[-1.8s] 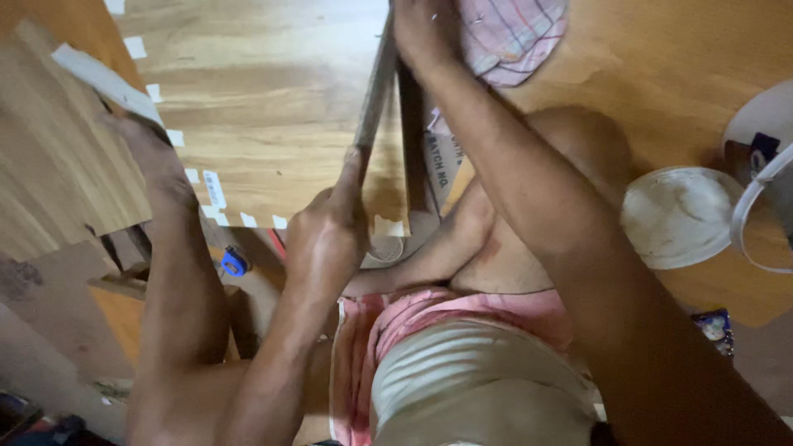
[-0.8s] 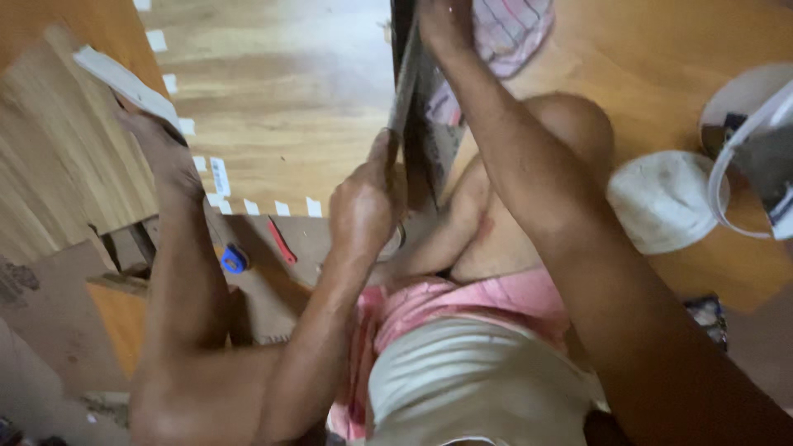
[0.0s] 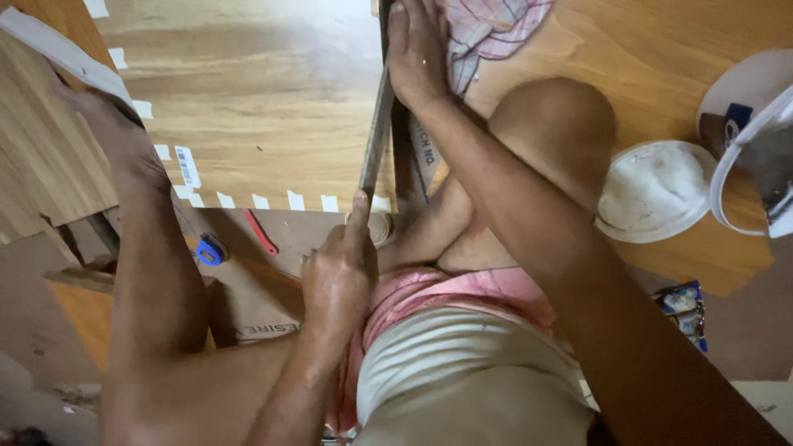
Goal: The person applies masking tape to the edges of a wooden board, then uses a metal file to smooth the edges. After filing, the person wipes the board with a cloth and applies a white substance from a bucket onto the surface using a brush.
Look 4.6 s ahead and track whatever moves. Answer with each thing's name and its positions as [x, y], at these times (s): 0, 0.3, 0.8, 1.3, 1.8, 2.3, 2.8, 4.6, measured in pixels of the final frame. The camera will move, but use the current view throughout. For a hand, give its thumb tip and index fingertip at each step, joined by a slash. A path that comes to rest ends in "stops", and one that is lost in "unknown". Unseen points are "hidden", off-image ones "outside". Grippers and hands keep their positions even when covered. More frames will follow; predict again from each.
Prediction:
flat metal file: [377, 134] [388, 123] [391, 126] [393, 163] [414, 157] [352, 223] [340, 252] outside
left hand: [361, 238]/[359, 189] [377, 214]/[372, 168] [382, 226]/[377, 190] [375, 261]/[374, 226] [395, 238]/[391, 203] [326, 288]/[323, 257] [287, 311]/[283, 288] unknown
right hand: [401, 18]/outside [417, 22]/[419, 6] [406, 28]/[412, 24] [416, 65]/[413, 51] [408, 49]/[416, 30] [430, 69]/[421, 57] [405, 86]/[421, 53] [437, 26]/[429, 29]

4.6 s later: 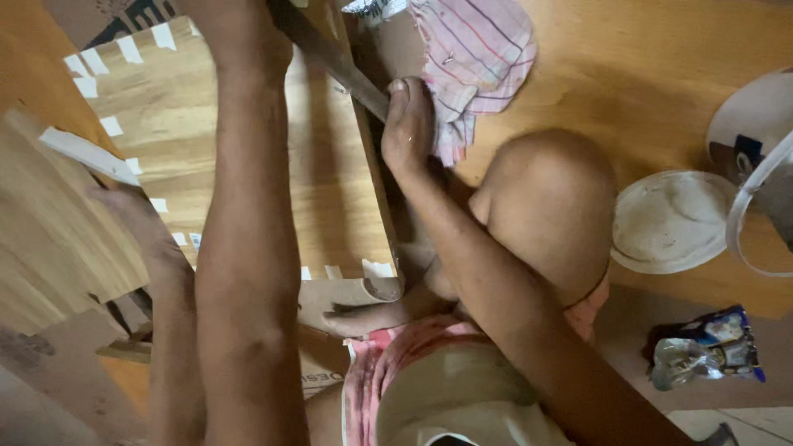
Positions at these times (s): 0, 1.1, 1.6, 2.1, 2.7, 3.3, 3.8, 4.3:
flat metal file: [328, 56] [346, 13] [358, 18] hidden hidden [288, 334] [280, 346] [280, 346]
pink striped cloth: [477, 59] [477, 59] [477, 59] [477, 59] [477, 59] [485, 78] [388, 120] [383, 128]
right hand: [399, 82]/[393, 82] [407, 58]/[410, 42] [417, 61]/[427, 39] [371, 63]/[372, 47] [427, 113]/[455, 60] [494, 104]/[508, 60] [397, 170]/[404, 137] [385, 158]/[398, 129]

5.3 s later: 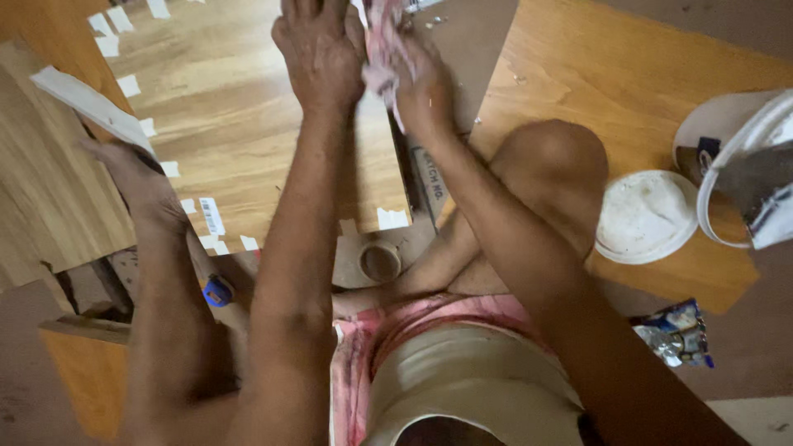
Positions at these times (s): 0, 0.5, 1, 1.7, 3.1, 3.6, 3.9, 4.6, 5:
pink striped cloth: [384, 52] [433, 242] [470, 56] [493, 38] stops
masking tape roll: [379, 263] [379, 263] [379, 263] [379, 263] [389, 247] [358, 246] [348, 252] [328, 200] [326, 198]
square wooden board with taped edges: [242, 118] [242, 118] [242, 118] [258, 154] [269, 250] stops
right hand: [400, 65]/[401, 40] [436, 224]/[433, 224] [478, 41]/[492, 13] [389, 79]/[395, 56] [403, 217]/[401, 213] [382, 245]/[371, 230] [358, 271]/[344, 261] [293, 217]/[297, 216] [286, 194]/[279, 182]

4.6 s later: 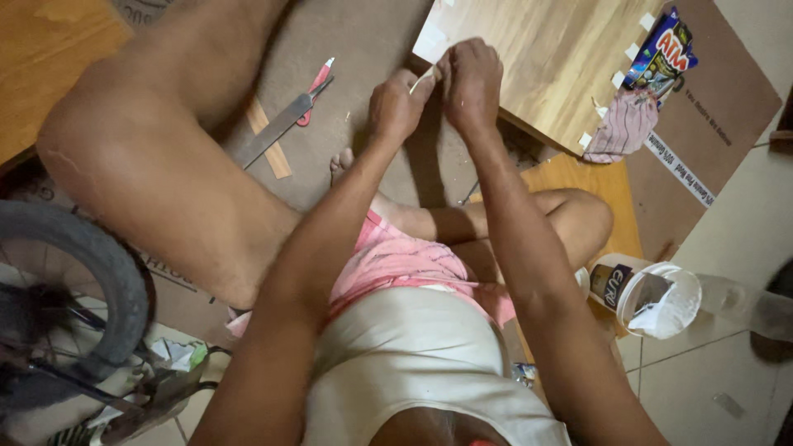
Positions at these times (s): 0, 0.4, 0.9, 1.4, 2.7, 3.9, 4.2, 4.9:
masking tape roll: [420, 87] [421, 82] [422, 104] [422, 100] [443, 102] [443, 126] [447, 130] [454, 137]
left hand: [430, 79]/[416, 90] [431, 64]/[420, 75] [430, 71]/[423, 90] [420, 75]/[426, 86] [446, 109]/[435, 76] [440, 105]/[447, 111] [441, 97]/[451, 102] [444, 129]/[459, 106]
right hand: [445, 60]/[453, 63] [442, 41]/[458, 29] [439, 41]/[454, 25] [434, 75]/[446, 52] [457, 89]/[462, 89] [461, 93]/[473, 69] [461, 79]/[469, 74] [477, 112]/[484, 106]

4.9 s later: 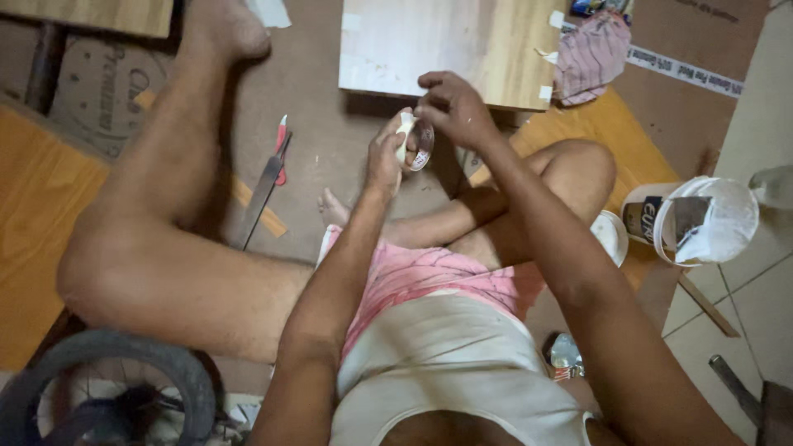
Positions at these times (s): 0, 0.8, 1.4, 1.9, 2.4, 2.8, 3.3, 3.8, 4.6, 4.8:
masking tape roll: [415, 141] [423, 122] [428, 139] [428, 139] [427, 157] [434, 150] [441, 136] [448, 145] [449, 151] [446, 170]
left hand: [401, 139]/[409, 113] [424, 108]/[422, 111] [425, 114]/[425, 119] [423, 119]/[429, 124] [413, 133]/[421, 129] [435, 146]/[432, 125] [446, 127]/[443, 123] [445, 120]/[446, 127] [446, 129]/[449, 137] [435, 138]/[441, 139]
right hand: [419, 114]/[424, 106] [424, 89]/[434, 88] [419, 82]/[442, 67] [433, 104]/[434, 90] [432, 95]/[433, 84] [449, 134]/[455, 118] [453, 106]/[457, 105] [449, 87]/[464, 82] [459, 118]/[463, 109] [449, 127]/[453, 122]

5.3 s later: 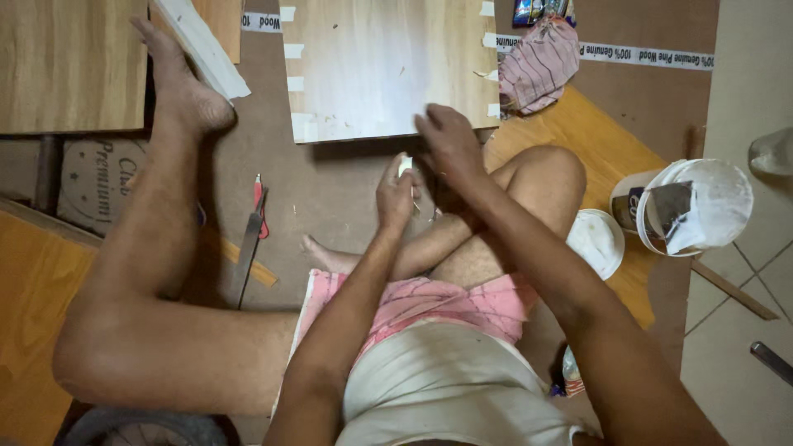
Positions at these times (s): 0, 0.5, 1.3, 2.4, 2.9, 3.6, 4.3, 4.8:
masking tape roll: [413, 180] [435, 168] [432, 145] [422, 172] [439, 161] [451, 143] [449, 146] [444, 161]
left hand: [410, 172]/[406, 156] [437, 164]/[424, 142] [436, 135]/[437, 138] [411, 140]/[418, 140] [439, 165]/[437, 139] [451, 124]/[453, 131] [446, 127]/[449, 135] [442, 140]/[448, 150]
right hand: [425, 150]/[423, 124] [445, 144]/[451, 143] [438, 124]/[455, 107] [410, 115]/[415, 113] [443, 148]/[449, 139] [454, 109]/[464, 96] [451, 103]/[459, 91] [447, 136]/[449, 124]

